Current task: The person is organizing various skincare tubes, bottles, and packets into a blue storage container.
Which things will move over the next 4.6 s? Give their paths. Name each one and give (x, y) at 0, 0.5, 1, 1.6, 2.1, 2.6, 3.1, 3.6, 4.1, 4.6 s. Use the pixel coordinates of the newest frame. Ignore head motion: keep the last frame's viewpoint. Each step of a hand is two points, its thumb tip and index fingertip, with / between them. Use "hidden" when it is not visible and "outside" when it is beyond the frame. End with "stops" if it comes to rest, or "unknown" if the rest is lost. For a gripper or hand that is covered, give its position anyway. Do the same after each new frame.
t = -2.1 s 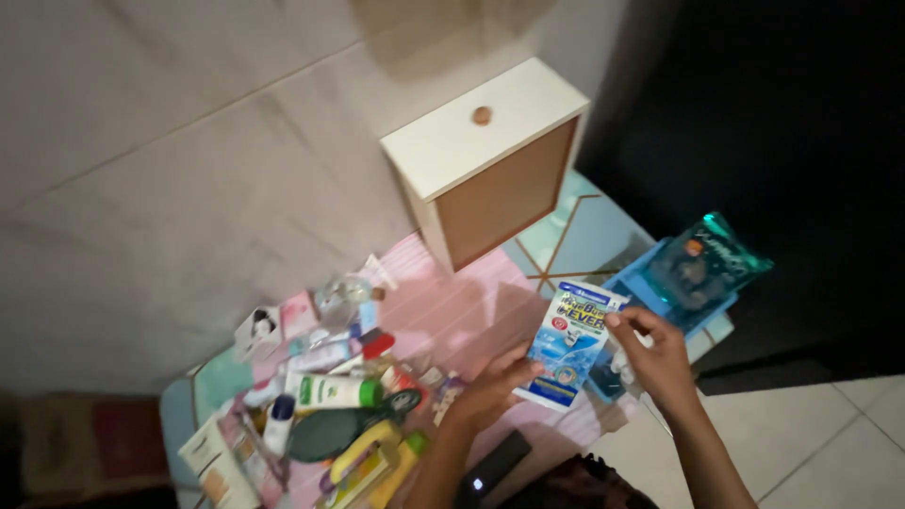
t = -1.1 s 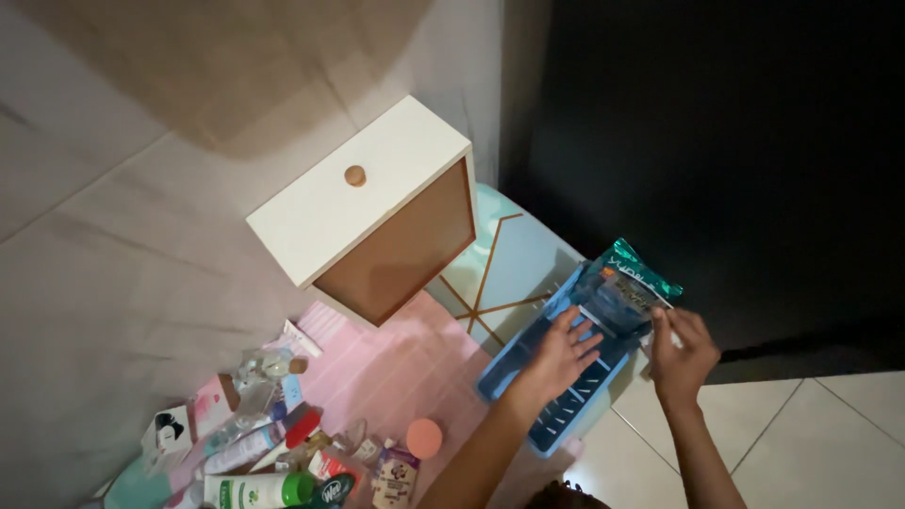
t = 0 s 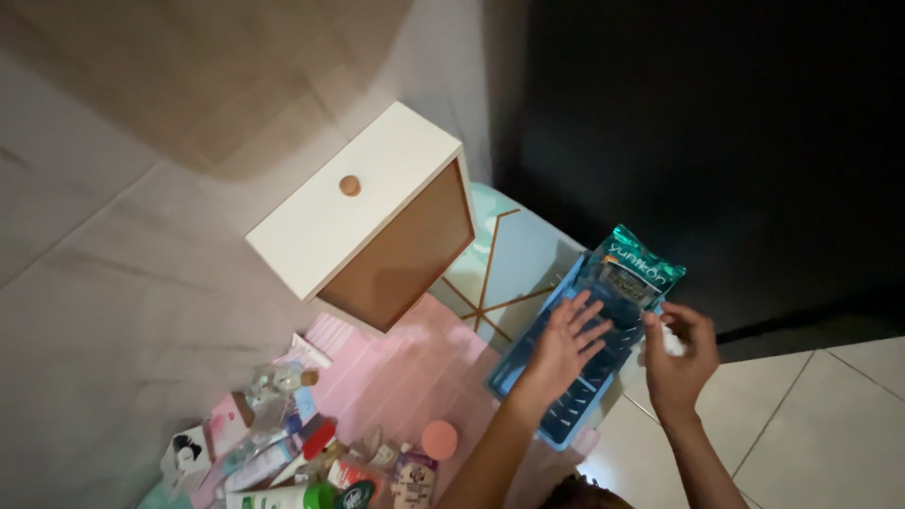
crumpled white tissue: (670, 339) (503, 392) outside outside outside outside outside outside (373, 474) outside
pink KoolFever packet: outside outside outside outside outside outside (334, 468) (371, 482) (369, 478) (394, 473)
left hand: (564, 301)/(587, 293) (395, 397)/(417, 370) outside/(314, 501) outside outside outside outside outside/(328, 490) outside/(324, 486) (327, 494)/(357, 472)
right hand: (648, 316)/(666, 307) (496, 364)/(495, 362) (365, 473)/(363, 478) outside/(302, 507) outside/(326, 497) outside (343, 487)/(335, 485) (366, 507)/(361, 503) (359, 465)/(350, 422) outside

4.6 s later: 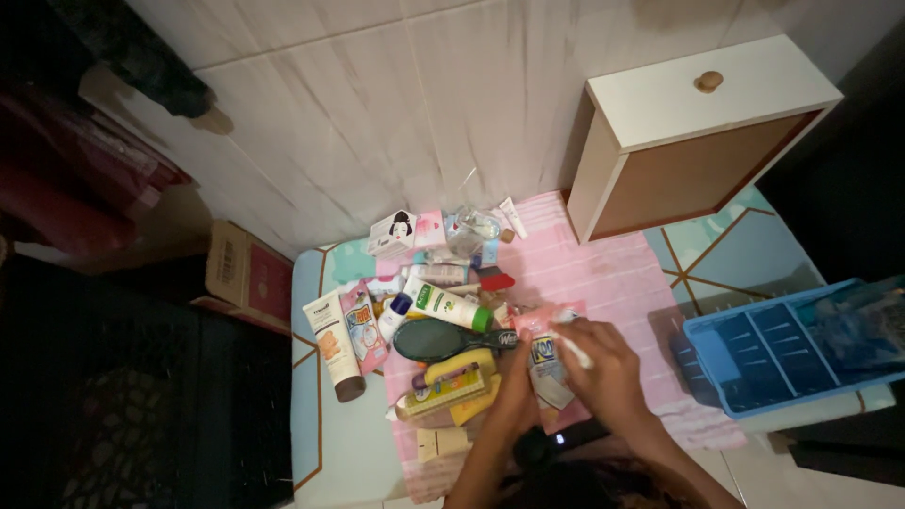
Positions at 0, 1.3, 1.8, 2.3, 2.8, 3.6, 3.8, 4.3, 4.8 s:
crumpled white tissue: (573, 346) (553, 369) (547, 382) (554, 367) (571, 350) (549, 375) (543, 366) (558, 340) (579, 343)
left hand: (524, 335)/(554, 336) (515, 338)/(562, 342) (493, 328)/(539, 324) (499, 334)/(550, 330) (493, 331)/(541, 322) (491, 330)/(545, 322) (507, 338)/(542, 327) (507, 341)/(542, 328) (500, 336)/(540, 320)
right hand: (562, 346)/(557, 325) (544, 365)/(540, 349) (539, 381)/(532, 363) (546, 367)/(537, 348) (558, 346)/(555, 329) (538, 374)/(533, 356) (532, 364)/(527, 349) (546, 338)/(542, 320) (566, 339)/(562, 321)

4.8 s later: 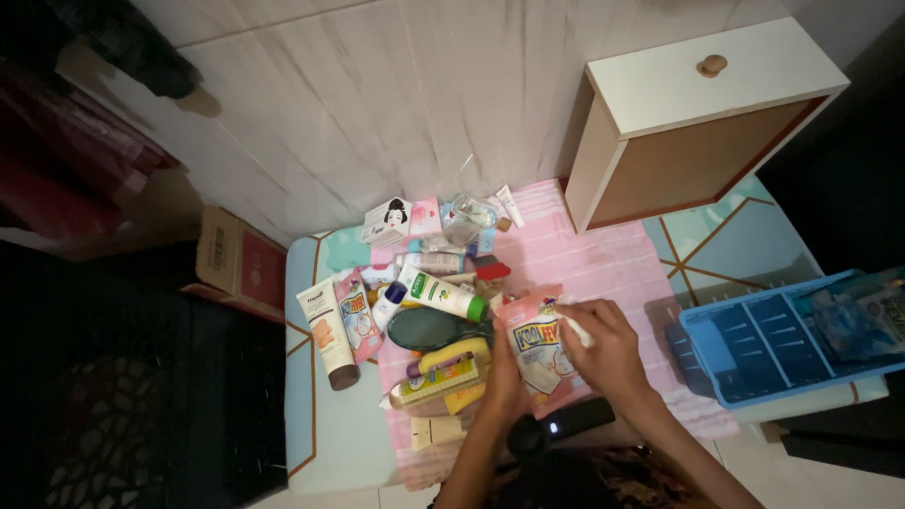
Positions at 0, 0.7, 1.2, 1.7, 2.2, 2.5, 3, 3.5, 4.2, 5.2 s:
crumpled white tissue: (575, 328) (571, 337) (537, 364) (538, 372) (550, 345) (540, 372) (535, 380) (538, 349) (529, 395) (547, 367)
pink KoolFever packet: (540, 348) (540, 352) (542, 344) (538, 340) (535, 346) (531, 337) (534, 338) (544, 352) (499, 322) (537, 351)
left hand: (496, 322)/(537, 306) (494, 323)/(538, 315) (500, 327)/(543, 324) (493, 321)/(546, 330) (492, 320)/(540, 316) (483, 317)/(535, 317) (482, 315)/(531, 312) (498, 325)/(549, 322) (443, 307)/(491, 286) (496, 319)/(545, 319)
right hand: (562, 324)/(559, 306) (558, 331)/(556, 314) (524, 363)/(519, 347) (525, 368)/(519, 353) (533, 359)/(530, 330) (530, 375)/(521, 356) (522, 379)/(516, 364) (526, 348)/(521, 333) (522, 402)/(512, 384) (536, 365)/(527, 348)

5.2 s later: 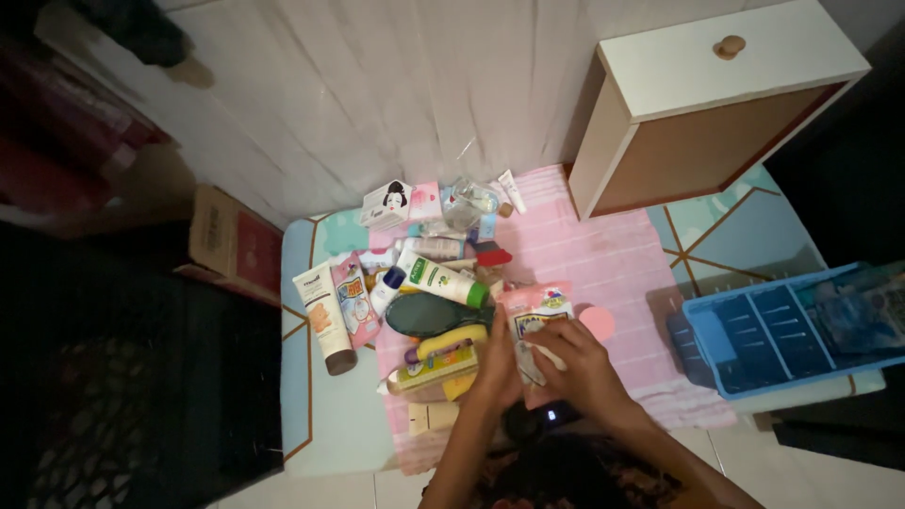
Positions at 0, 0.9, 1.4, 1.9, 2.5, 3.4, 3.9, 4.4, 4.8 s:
crumpled white tissue: (549, 355) (545, 380) (559, 340) (548, 376) (552, 345) (551, 381) (562, 348) (572, 335) (571, 355)
left hand: (497, 306)/(547, 307) (482, 300)/(532, 300) (507, 314)/(549, 317) (480, 299)/(537, 301) (490, 309)/(535, 308) (481, 307)/(533, 304) (492, 311)/(536, 310) (501, 314)/(544, 312) (483, 301)/(537, 298)
right hand: (537, 353)/(529, 335) (533, 381)/(527, 365) (549, 338)/(541, 321) (539, 376)/(530, 359) (542, 348)/(535, 329) (540, 380)/(530, 364) (551, 347)/(543, 329) (559, 334)/(554, 314) (561, 354)/(556, 337)

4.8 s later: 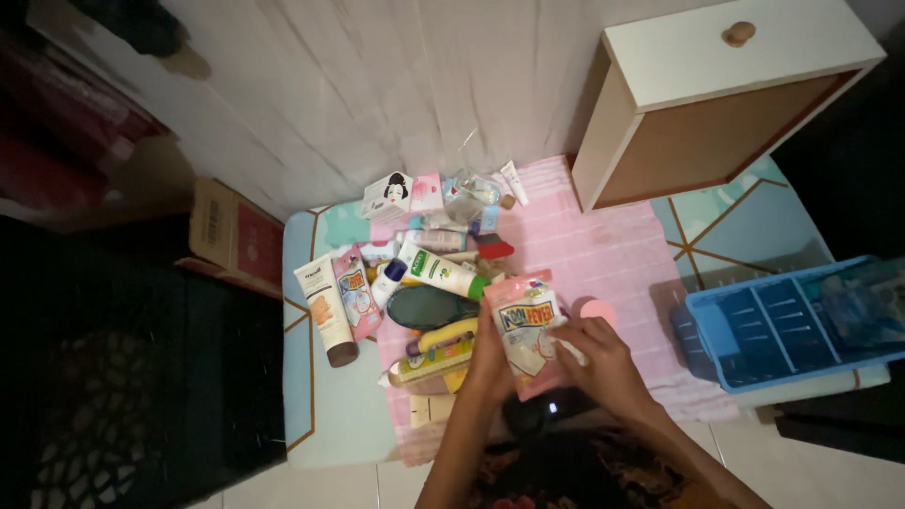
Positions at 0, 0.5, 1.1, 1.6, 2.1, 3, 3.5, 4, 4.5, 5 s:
crumpled white tissue: (570, 349) (547, 370) (569, 350) (543, 376) (569, 351) (567, 361) (580, 345) (587, 340) (593, 338) (580, 331)
pink KoolFever packet: (529, 329) (522, 317) (521, 319) (513, 311) (510, 314) (504, 310) (502, 311) (502, 310) (498, 309) (480, 302)
left hand: (482, 295)/(536, 292) (475, 295)/(530, 290) (467, 298)/(519, 286) (460, 299)/(510, 279) (457, 297)/(505, 275) (449, 294)/(496, 271) (446, 297)/(486, 272) (444, 297)/(487, 273) (438, 296)/(491, 271) (414, 304)/(474, 262)
right hand: (561, 348)/(555, 332) (535, 368)/(529, 352) (557, 348)/(553, 329) (528, 373)/(525, 359) (556, 349)/(551, 331) (553, 358)/(549, 341) (565, 344)/(561, 327) (574, 338)/(572, 321) (578, 335)/(575, 317) (562, 329)/(557, 310)

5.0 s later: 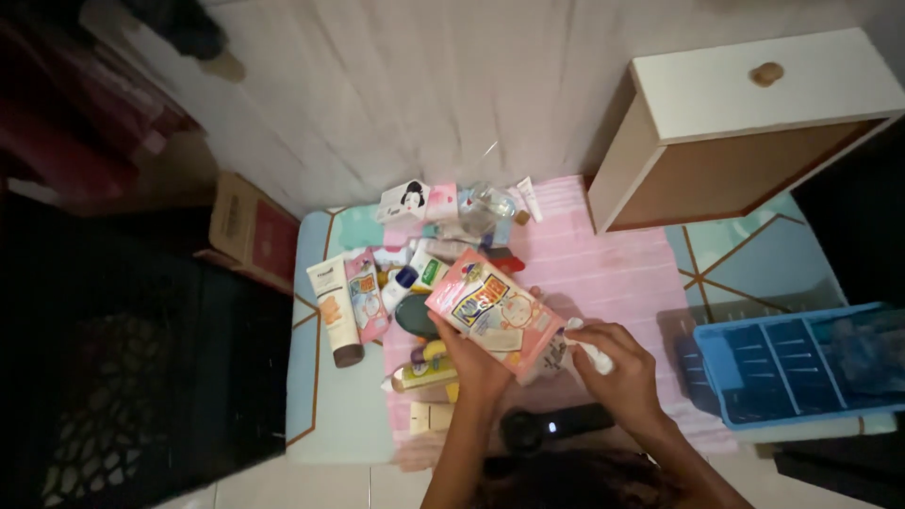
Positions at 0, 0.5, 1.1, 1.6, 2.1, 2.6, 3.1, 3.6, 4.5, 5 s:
crumpled white tissue: (594, 353) (601, 355) (603, 353) (584, 353) (559, 393) (554, 388) (576, 365) (567, 381) (567, 370) (576, 359)
pink KoolFever packet: (495, 314) (505, 313) (506, 312) (510, 317) (518, 315) (537, 329) (541, 332) (533, 329) (541, 333) (539, 335)
left hand: (429, 310)/(493, 274) (439, 306)/(500, 268) (441, 305)/(507, 268) (450, 308)/(508, 271) (454, 311)/(516, 275) (488, 312)/(549, 293) (496, 313)/(557, 297) (488, 313)/(550, 297) (495, 311)/(557, 297) (498, 312)/(555, 299)
right hand: (575, 349)/(573, 330) (585, 352)/(582, 332) (587, 350)/(583, 329) (570, 348)/(565, 330) (545, 390)/(539, 374) (541, 385)/(535, 368) (563, 364)/(561, 341) (554, 378)/(549, 356) (554, 365)/(549, 347) (558, 355)/(556, 336)

